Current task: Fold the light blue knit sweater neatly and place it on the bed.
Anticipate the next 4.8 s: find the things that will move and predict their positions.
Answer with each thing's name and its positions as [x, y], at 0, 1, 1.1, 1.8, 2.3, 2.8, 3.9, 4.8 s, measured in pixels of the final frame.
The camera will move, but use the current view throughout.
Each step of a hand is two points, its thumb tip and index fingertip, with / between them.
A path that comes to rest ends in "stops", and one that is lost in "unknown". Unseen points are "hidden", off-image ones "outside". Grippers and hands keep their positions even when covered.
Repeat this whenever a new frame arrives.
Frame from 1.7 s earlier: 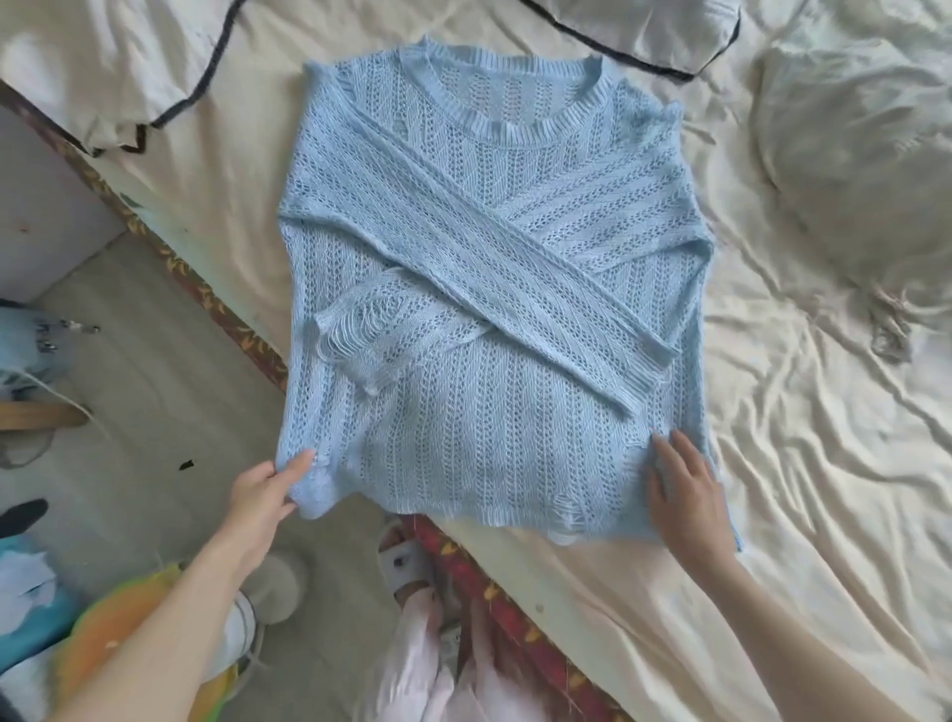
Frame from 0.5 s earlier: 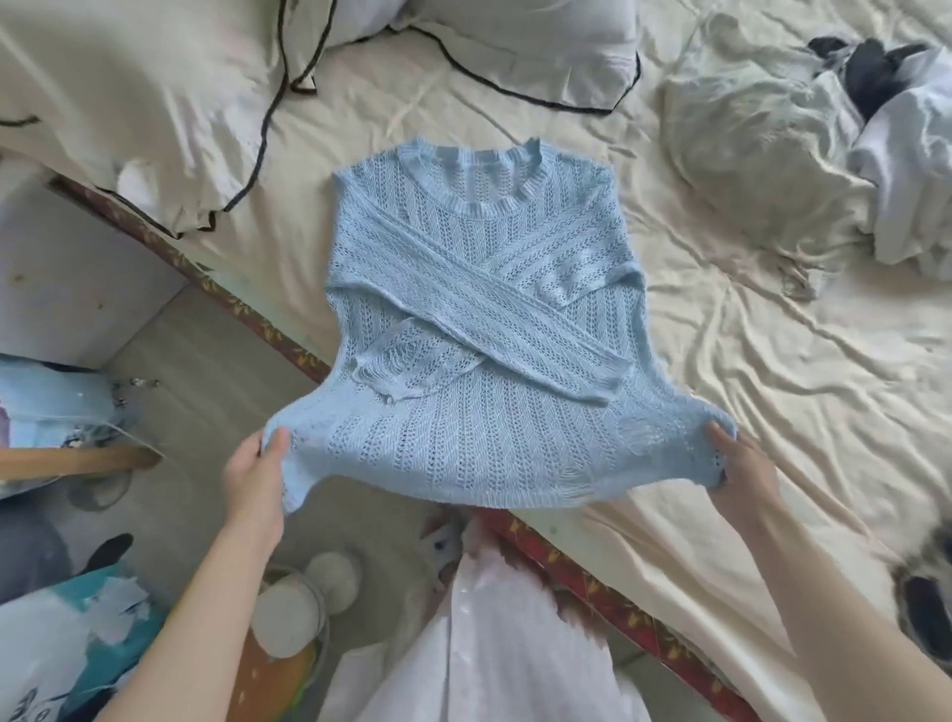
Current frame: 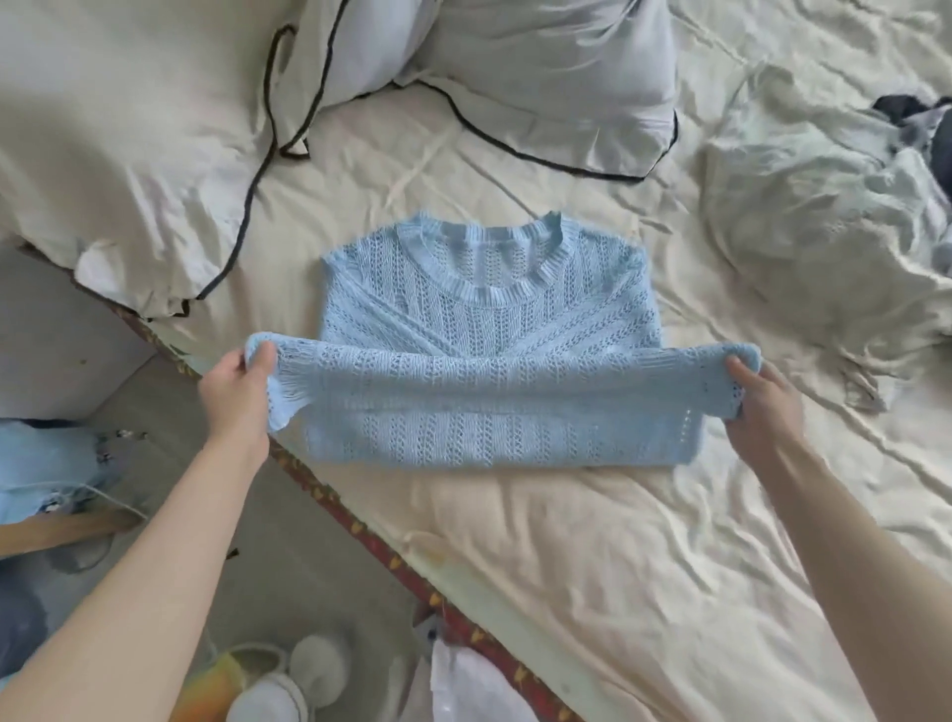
light blue knit sweater: [494, 357] [493, 339] [491, 339] [491, 334] [494, 329] [512, 325] [580, 327] [573, 472]
left hand: [270, 344]/[260, 371] [291, 234]/[299, 227] [293, 251]/[294, 243] [344, 411]/[334, 386] [326, 413]/[331, 418] [388, 339]/[375, 342] [561, 415]/[558, 397] [518, 550]/[507, 550]
right hand: [724, 361]/[715, 350] [667, 238]/[659, 241] [659, 250]/[657, 250] [614, 386]/[623, 373] [503, 440]/[502, 395] [523, 404]/[518, 391] [680, 394]/[677, 396] [685, 575]/[686, 569]

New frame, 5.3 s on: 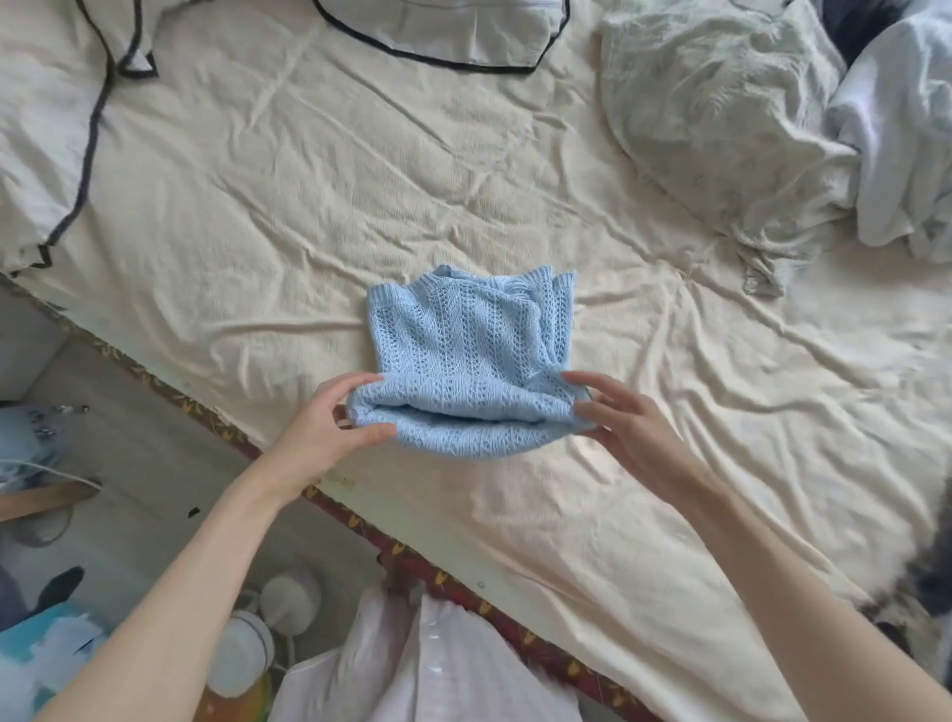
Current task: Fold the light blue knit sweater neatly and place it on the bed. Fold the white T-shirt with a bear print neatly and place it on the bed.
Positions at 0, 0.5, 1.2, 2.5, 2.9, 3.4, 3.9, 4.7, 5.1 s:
light blue knit sweater: [472, 365] [468, 335] [463, 341] [807, 572] outside outside outside outside outside
left hand: [395, 430]/[389, 378] [383, 278]/[371, 307] [390, 286]/[365, 314] outside/[920, 502] outside outside outside [673, 350]/[703, 273] [668, 350]/[696, 272]
right hand: [567, 412]/[557, 377] [552, 282]/[555, 298] [524, 296]/[549, 263] outside outside outside outside [870, 271]/[907, 243] [890, 198]/[882, 198]

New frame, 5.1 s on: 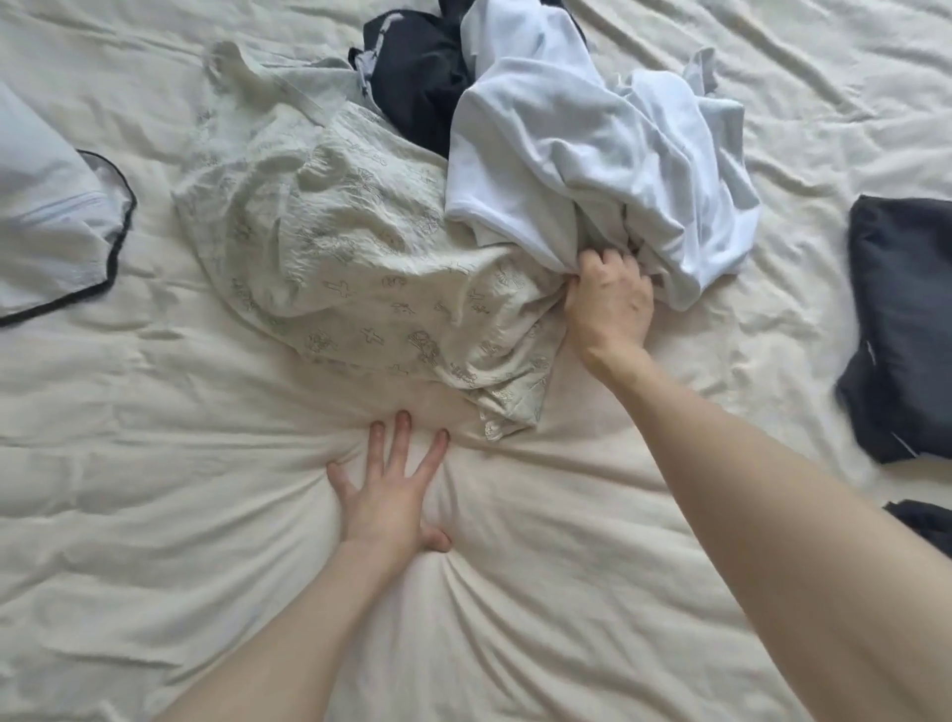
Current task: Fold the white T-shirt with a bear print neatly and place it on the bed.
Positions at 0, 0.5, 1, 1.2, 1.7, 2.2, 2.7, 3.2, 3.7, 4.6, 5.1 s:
white T-shirt with bear print: [602, 179] [624, 227] hidden hidden hidden hidden hidden hidden hidden hidden hidden
left hand: [450, 537]/[440, 424] [419, 537]/[415, 470] unknown
right hand: [589, 268]/[587, 263] [678, 400]/[667, 406] unknown

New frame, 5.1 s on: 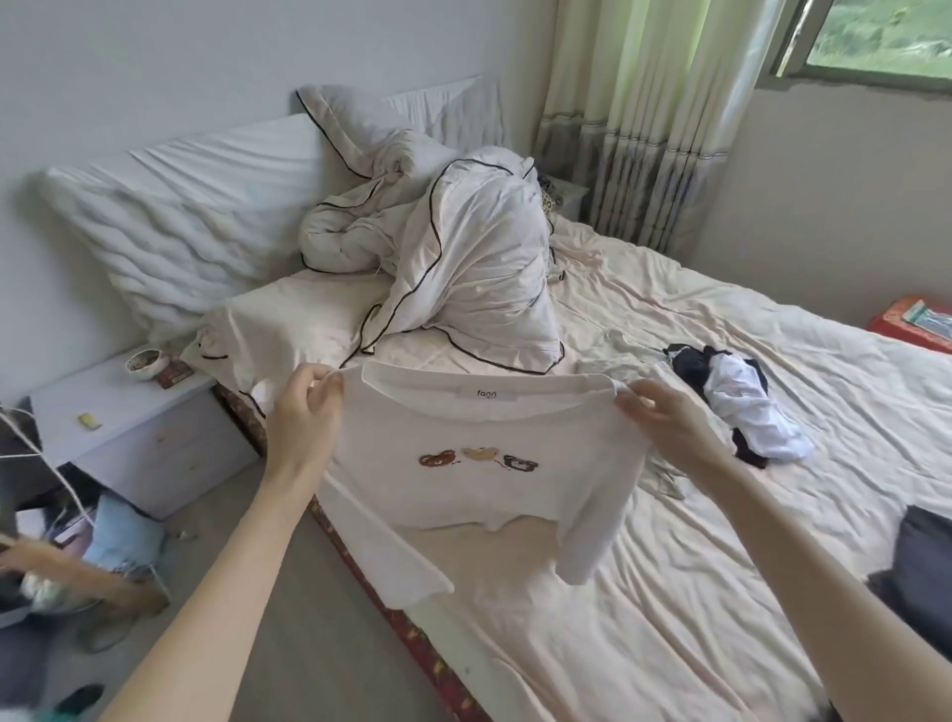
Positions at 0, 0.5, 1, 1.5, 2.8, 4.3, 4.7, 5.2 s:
white T-shirt with bear print: [479, 479] [449, 573] [445, 549] [459, 470] [481, 490] [457, 477] [451, 462] [466, 487]
left hand: [336, 373]/[343, 381] [155, 388]/[173, 383] [289, 318]/[291, 315] [389, 324]/[388, 327] [381, 414]/[379, 393] [310, 344]/[311, 346] [407, 361]/[413, 361] [359, 458]/[361, 467]
right hand: [614, 394]/[611, 409] [612, 391]/[622, 419] [547, 321]/[566, 339] [514, 335]/[519, 341] [427, 437]/[434, 424] [317, 402]/[314, 403] [390, 424]/[392, 421] [388, 458]/[389, 460]

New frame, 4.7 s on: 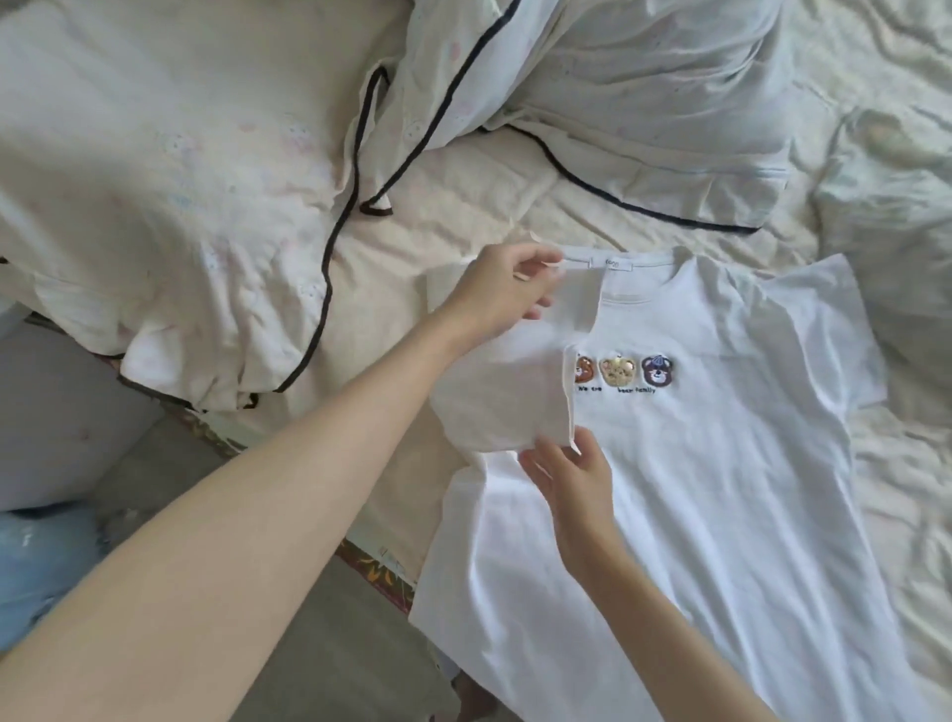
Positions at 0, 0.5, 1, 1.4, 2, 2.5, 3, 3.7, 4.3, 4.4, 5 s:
white T-shirt with bear print: [669, 499] [668, 509] [650, 514] [645, 509] [641, 491] [641, 503] [623, 499] [640, 547] [675, 573] [670, 556] [646, 509]
left hand: [552, 271]/[556, 262] [448, 491]/[450, 497] [394, 574]/[394, 592] [402, 578]/[398, 576] [415, 412]/[412, 419] [428, 614]/[426, 604] [413, 682]/[414, 688] outside outside outside/[523, 672] [675, 531]/[681, 426]
right hand: [529, 441]/[535, 437] [519, 494]/[514, 485] [518, 597]/[512, 567] [531, 604]/[528, 559] [533, 476]/[536, 431] [564, 599]/[557, 545] [749, 674]/[740, 632] outside outside outside [864, 405]/[867, 418]

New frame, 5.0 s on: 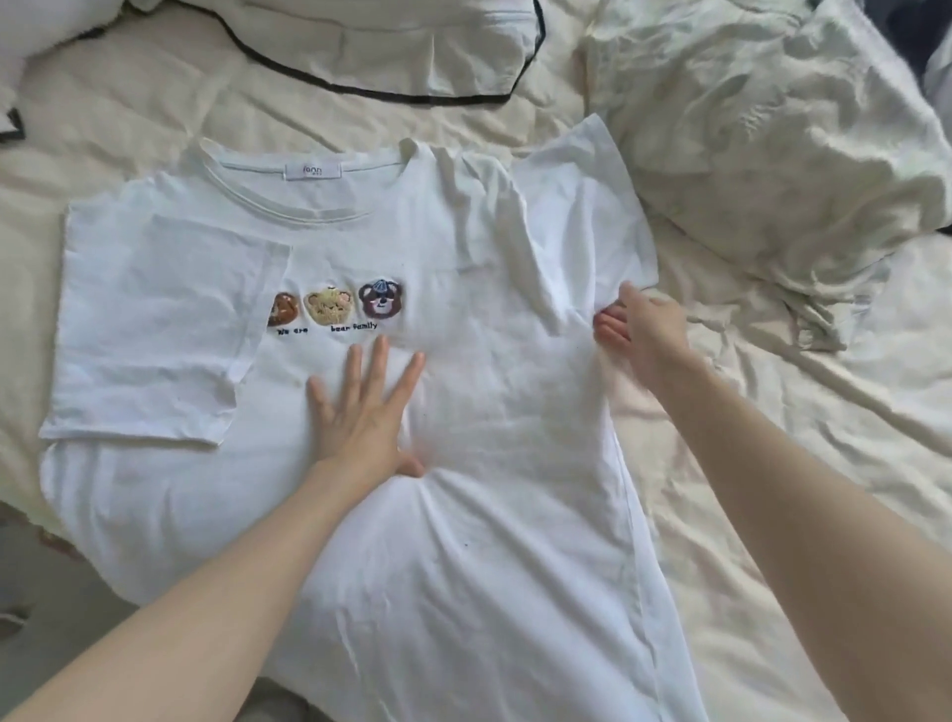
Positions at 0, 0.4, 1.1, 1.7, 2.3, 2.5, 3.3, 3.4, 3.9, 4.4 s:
white T-shirt with bear print: [372, 447] [365, 432] [363, 434] [374, 426] [385, 396] [383, 404] [372, 439] [376, 446] [372, 457] [372, 468]
left hand: [424, 464]/[412, 347] [427, 464]/[414, 344] [320, 356]/[350, 330] [469, 199]/[430, 213] [521, 165]/[515, 175] [527, 166]/[512, 177] [415, 307]/[409, 257] [414, 364]/[421, 315] [314, 610]/[327, 566] [138, 560]/[94, 538]
right hand: [619, 291]/[614, 305] [672, 236]/[673, 232] [487, 413]/[467, 409] [588, 340]/[580, 346] [601, 334]/[596, 327] [573, 338]/[567, 331] [523, 415]/[528, 429] [514, 423]/[517, 391] [484, 593]/[495, 540] [422, 669]/[426, 609]

